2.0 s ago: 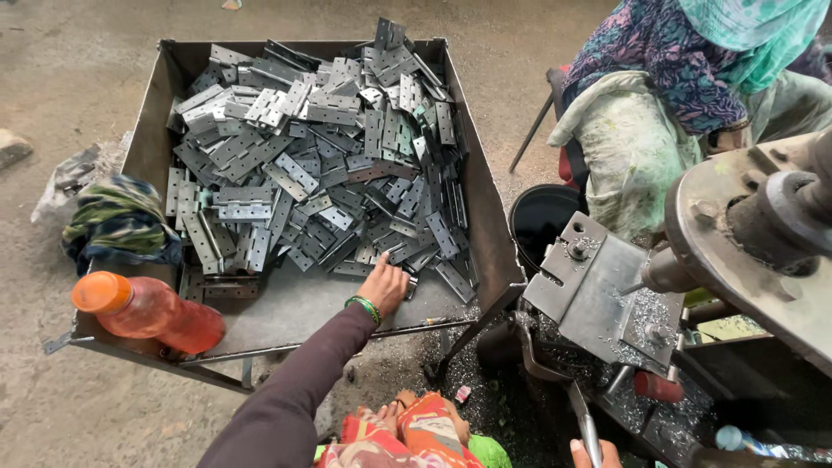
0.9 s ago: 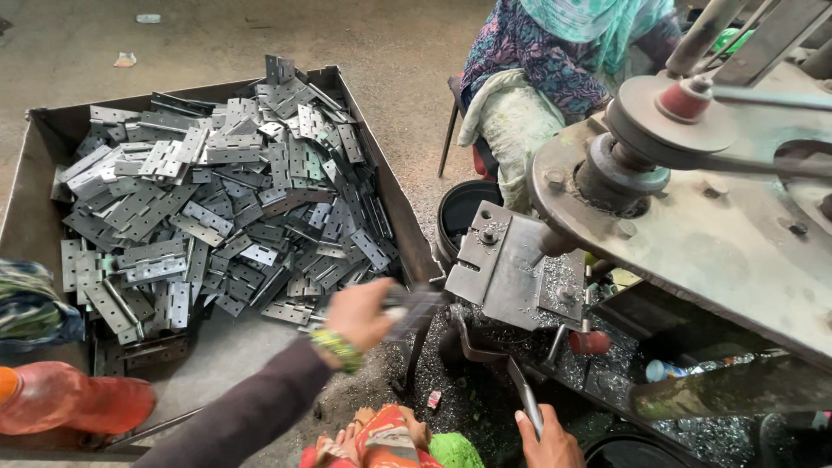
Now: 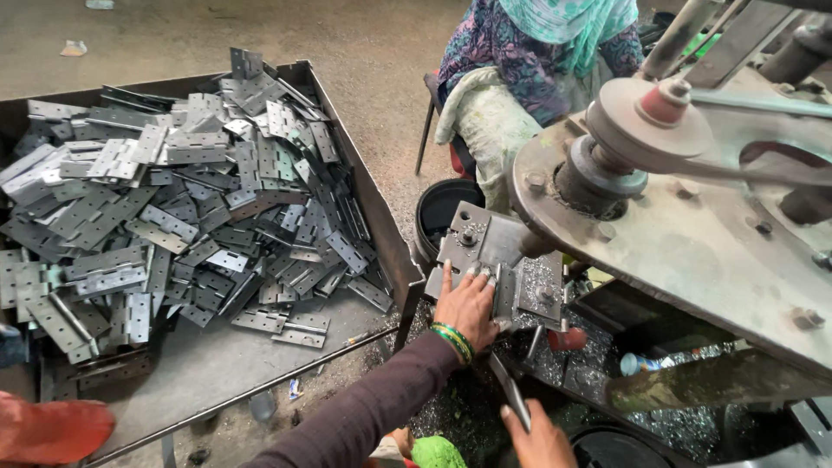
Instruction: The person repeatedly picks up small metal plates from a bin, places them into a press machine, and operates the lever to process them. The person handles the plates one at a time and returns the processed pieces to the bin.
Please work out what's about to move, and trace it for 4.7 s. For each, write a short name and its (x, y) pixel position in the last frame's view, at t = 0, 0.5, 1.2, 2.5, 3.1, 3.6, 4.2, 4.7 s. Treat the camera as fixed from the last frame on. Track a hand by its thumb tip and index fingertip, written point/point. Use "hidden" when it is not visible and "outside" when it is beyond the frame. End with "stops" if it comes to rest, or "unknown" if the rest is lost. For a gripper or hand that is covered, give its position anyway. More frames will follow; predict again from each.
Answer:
steel butt hinge: (495, 292) (498, 288) (494, 287) (500, 260) (500, 258) (503, 250) (499, 251) (493, 341)
bent metal machine lever: (508, 387) (500, 400) (496, 407) (501, 399) (504, 394) (493, 408) (498, 406) (502, 399)
left hand: (492, 326)/(488, 280) (494, 330)/(491, 288) (474, 321)/(482, 289) (485, 285)/(489, 270) (489, 284)/(491, 275) (489, 271)/(496, 252) (488, 275)/(498, 244) (468, 348)/(489, 334)
right hand: (506, 408)/(519, 409) (498, 415)/(510, 421) (490, 416)/(509, 421) (501, 419)/(517, 424) (504, 411)/(518, 420) (488, 420)/(508, 425) (494, 422)/(502, 430) (498, 412)/(510, 417)

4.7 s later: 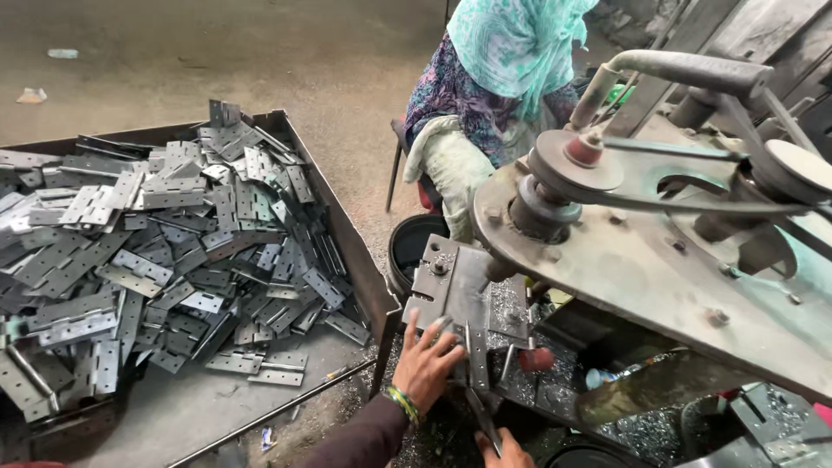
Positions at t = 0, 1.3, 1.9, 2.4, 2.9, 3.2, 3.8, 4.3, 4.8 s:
steel butt hinge: (468, 356) (470, 313) (468, 314) (469, 314) (468, 316) (465, 312) (470, 299) (473, 283) (472, 286)
bent metal machine lever: (482, 419) (475, 426) (476, 426) (477, 428) (484, 420) (475, 434) (478, 436) (479, 432) (487, 421)
left hand: (445, 365)/(463, 350) (464, 350)/(456, 313) (459, 342)/(456, 316) (459, 345)/(456, 321) (458, 345)/(457, 320) (454, 344)/(457, 315) (459, 332)/(463, 306) (464, 311)/(465, 304) (458, 321)/(461, 305)
right hand: (479, 432)/(490, 436) (468, 443)/(492, 432) (473, 443)/(489, 438) (476, 443)/(495, 441) (482, 438)/(497, 444) (472, 444)/(485, 449) (471, 448)/(497, 451) (474, 443)/(493, 454) (482, 438)/(498, 447)

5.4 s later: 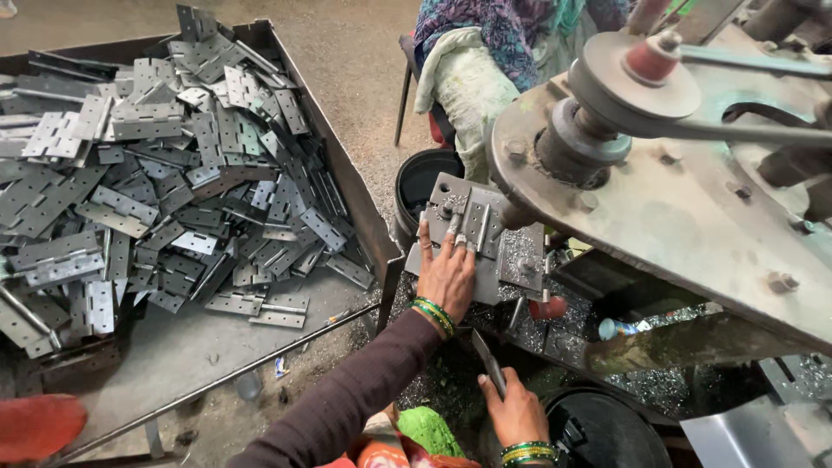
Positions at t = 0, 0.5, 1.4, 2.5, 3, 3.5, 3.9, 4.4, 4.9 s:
steel butt hinge: (481, 229) (481, 234) (483, 224) (486, 215) (483, 217) (483, 217) (456, 250) (282, 303) (285, 305)
bent metal machine lever: (489, 363) (492, 362) (489, 365) (483, 375) (493, 362) (490, 369) (501, 361) (498, 347) (499, 350)
left hand: (462, 269)/(465, 250) (467, 271)/(469, 243) (472, 255)/(475, 230) (471, 239)/(476, 234) (470, 260)/(470, 237) (473, 264)/(475, 245) (469, 293)/(472, 247) (278, 323)/(274, 294) (240, 296)/(243, 281)
right hand: (484, 376)/(499, 382) (484, 377)/(501, 383) (485, 380)/(504, 383) (481, 384)/(502, 389) (492, 380)/(505, 386) (487, 387)/(505, 388) (498, 379)/(508, 375) (490, 361)/(500, 359) (487, 361)/(498, 358)

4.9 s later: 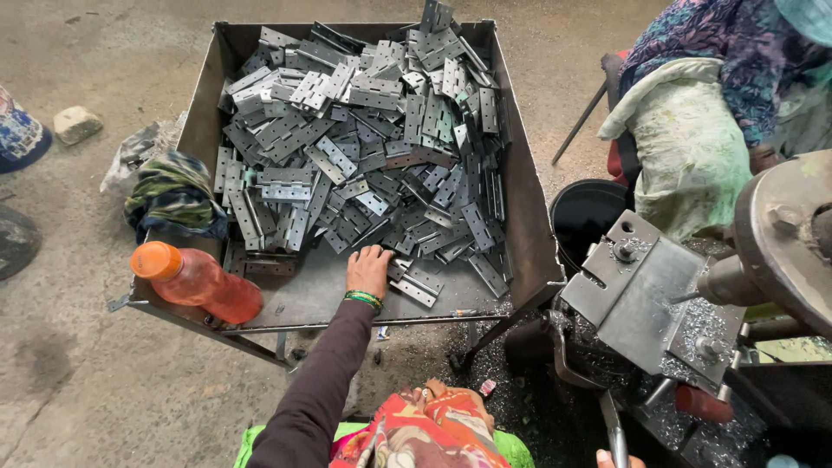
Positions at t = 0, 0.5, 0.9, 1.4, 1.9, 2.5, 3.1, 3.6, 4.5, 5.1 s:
steel butt hinge: (383, 265) (389, 265) (396, 267) (559, 305) (646, 338) (650, 316) (660, 308) (666, 293) (666, 288) (669, 283)
bent metal machine lever: (612, 428) (612, 426) (610, 427) (602, 430) (602, 430) (586, 435) (582, 436) (589, 437) (603, 433) (607, 430)
left hand: (384, 265)/(390, 252) (386, 270)/(398, 252) (395, 271)/(395, 269) (527, 306)/(539, 281) (620, 368)/(633, 321) (614, 352)/(629, 312) (621, 331)/(639, 308) (634, 316)/(643, 296) (634, 303)/(645, 289) (634, 298)/(638, 291)
right hand: (595, 432)/(607, 435) (597, 430)/(609, 433) (595, 434)/(608, 439) (592, 449)/(601, 454) (584, 447)/(601, 452) (578, 438)/(594, 444) (574, 449)/(599, 460) (580, 447)/(602, 459) (596, 454)/outside (602, 450)/(614, 466)

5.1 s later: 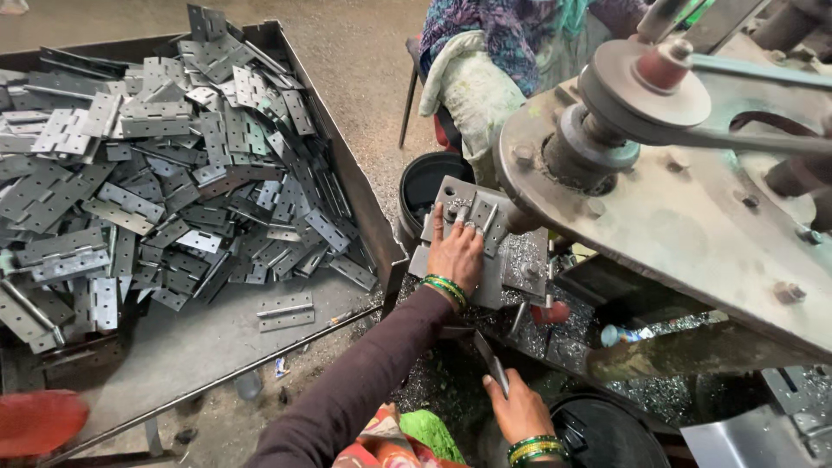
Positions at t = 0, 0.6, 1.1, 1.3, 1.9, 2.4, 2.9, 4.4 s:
steel butt hinge: (486, 225) (487, 221) (490, 222) (487, 253) (491, 267) (479, 268) (484, 257) (486, 262)
left hand: (472, 246)/(474, 239) (477, 245)/(478, 239) (479, 253)/(483, 218) (480, 301)/(477, 248) (487, 272)/(484, 252) (474, 294)/(475, 256) (482, 299)/(475, 255) (473, 299)/(477, 267)

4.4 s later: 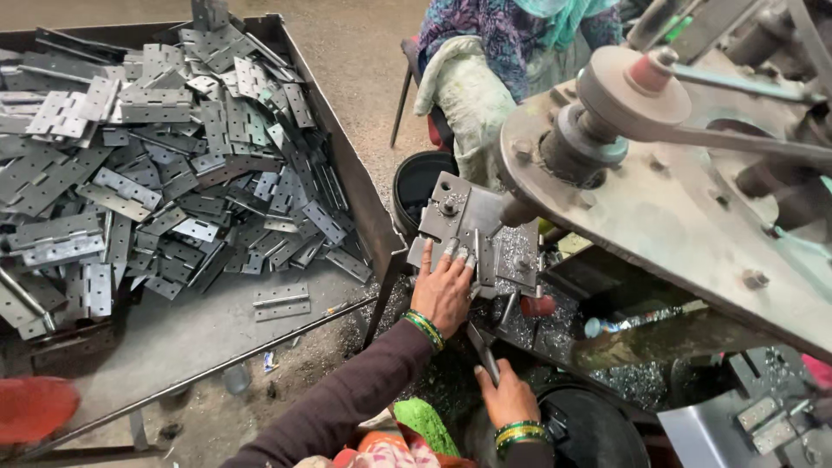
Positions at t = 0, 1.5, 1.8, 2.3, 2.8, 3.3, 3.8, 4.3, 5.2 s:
steel butt hinge: (476, 257) (478, 230) (477, 232) (478, 231) (480, 227) (480, 234) (479, 233) (479, 221) (468, 255)
bent metal machine lever: (482, 354) (470, 372) (479, 363) (467, 375) (471, 374) (481, 361) stops
left hand: (464, 293)/(468, 262) (465, 258)/(469, 241) (460, 266)/(464, 249) (460, 272)/(465, 247) (467, 258)/(470, 231) (465, 254)/(468, 245) (469, 257)/(469, 251) (469, 241)/(470, 237) (473, 283)/(470, 239)
right hand: (480, 370)/(495, 375) (466, 384)/(480, 393) (474, 378)/(489, 388) (459, 388)/(476, 388) (465, 385)/(488, 384) (478, 377)/(493, 384) (475, 379)/(490, 388) (477, 380)/(489, 386) (478, 386)/(490, 389)

